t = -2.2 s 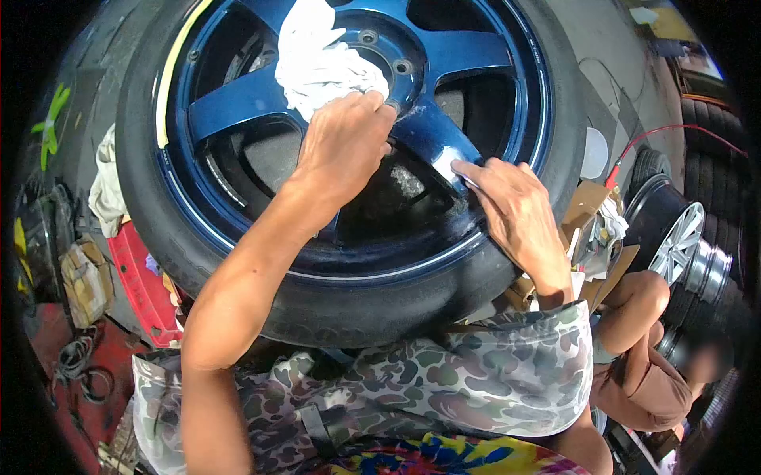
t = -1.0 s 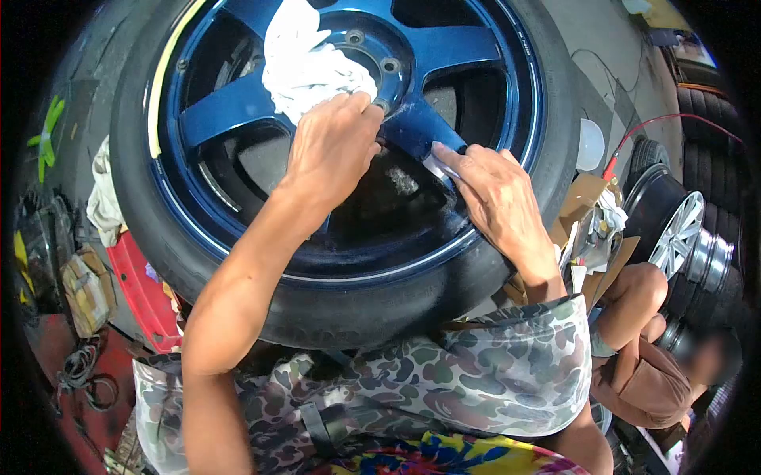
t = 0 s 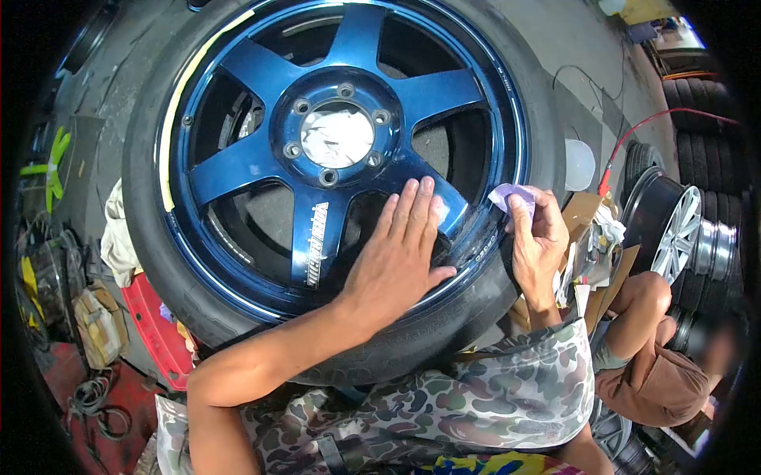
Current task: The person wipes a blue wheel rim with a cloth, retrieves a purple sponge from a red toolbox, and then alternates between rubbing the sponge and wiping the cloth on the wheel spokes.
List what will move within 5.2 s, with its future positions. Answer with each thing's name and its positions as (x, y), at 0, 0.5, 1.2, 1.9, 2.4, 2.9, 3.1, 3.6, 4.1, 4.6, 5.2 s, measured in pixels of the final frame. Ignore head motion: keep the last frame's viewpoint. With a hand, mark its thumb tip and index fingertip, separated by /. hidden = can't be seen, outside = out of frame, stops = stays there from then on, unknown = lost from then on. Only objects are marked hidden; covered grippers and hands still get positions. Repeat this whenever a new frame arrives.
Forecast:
purple sanding sponge: (511, 199) (511, 202) (525, 195) (513, 201) (510, 200) (494, 213) (459, 229) (429, 208) (439, 220) (435, 214) (436, 206)
left hand: (451, 267)/(433, 195) (436, 271)/(433, 216) (436, 244)/(435, 200) (426, 257)/(422, 201) (431, 249)/(431, 198) (435, 244)/(422, 217) (289, 112)/(278, 110) (250, 110)/(230, 133) stops
right hand: (511, 197)/(512, 191) (514, 196)/(518, 197) (520, 191)/(528, 193) (495, 202)/(511, 208) (493, 201)/(507, 205) (486, 208)/(491, 189) (455, 237)/(451, 206) (439, 229)/(427, 204) (447, 235)/(438, 216) (443, 229)/(432, 207) (442, 216)/(434, 195)

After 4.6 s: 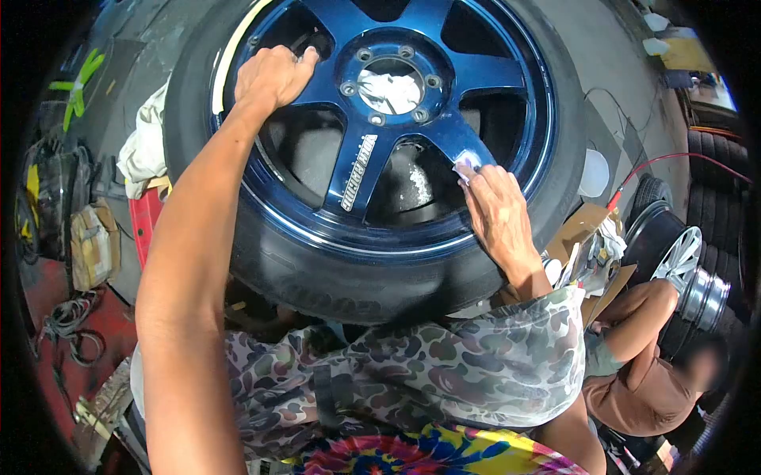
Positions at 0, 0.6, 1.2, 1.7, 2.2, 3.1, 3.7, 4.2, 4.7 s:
right hand: (467, 187)/(463, 163) (470, 173)/(467, 153) (464, 181)/(463, 160) (461, 183)/(458, 163) (466, 184)/(458, 161) (467, 177)/(463, 159) stops

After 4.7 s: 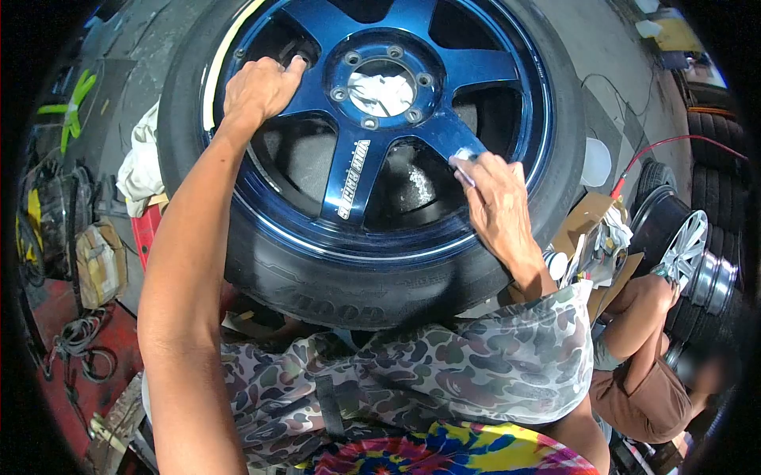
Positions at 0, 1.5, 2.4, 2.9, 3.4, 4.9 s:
purple sanding sponge: (461, 171) (471, 182) (472, 189) (475, 181) (479, 172) (478, 169)
right hand: (466, 175)/(461, 157) (474, 188)/(465, 168) (473, 196)/(466, 175) (477, 190)/(471, 170) (482, 179)/(472, 161) (482, 175)/(471, 158)

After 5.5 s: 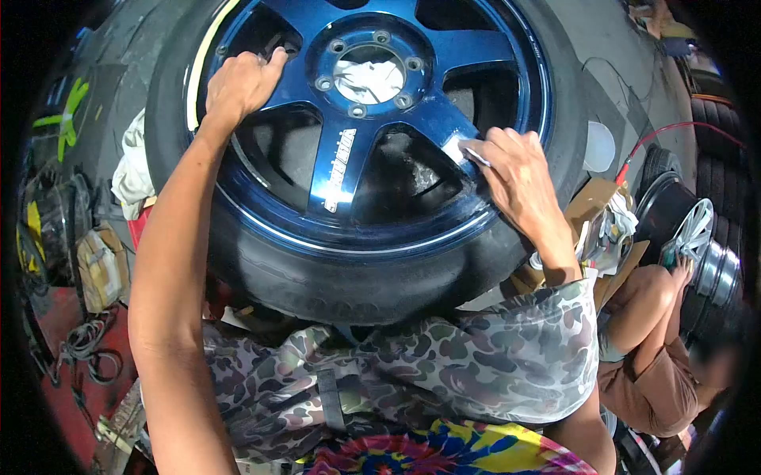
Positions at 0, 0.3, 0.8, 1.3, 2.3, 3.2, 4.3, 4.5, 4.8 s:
purple sanding sponge: (472, 153) (473, 151) (476, 158) (458, 160) (461, 148) (459, 156) (468, 176) (456, 165) (455, 168)
right hand: (480, 162)/(469, 145) (482, 160)/(473, 144) (481, 164)/(472, 148) (465, 166)/(454, 148) (471, 160)/(459, 135) (470, 160)/(459, 138) (477, 186)/(460, 159) (471, 178)/(454, 152) (473, 178)/(454, 151)

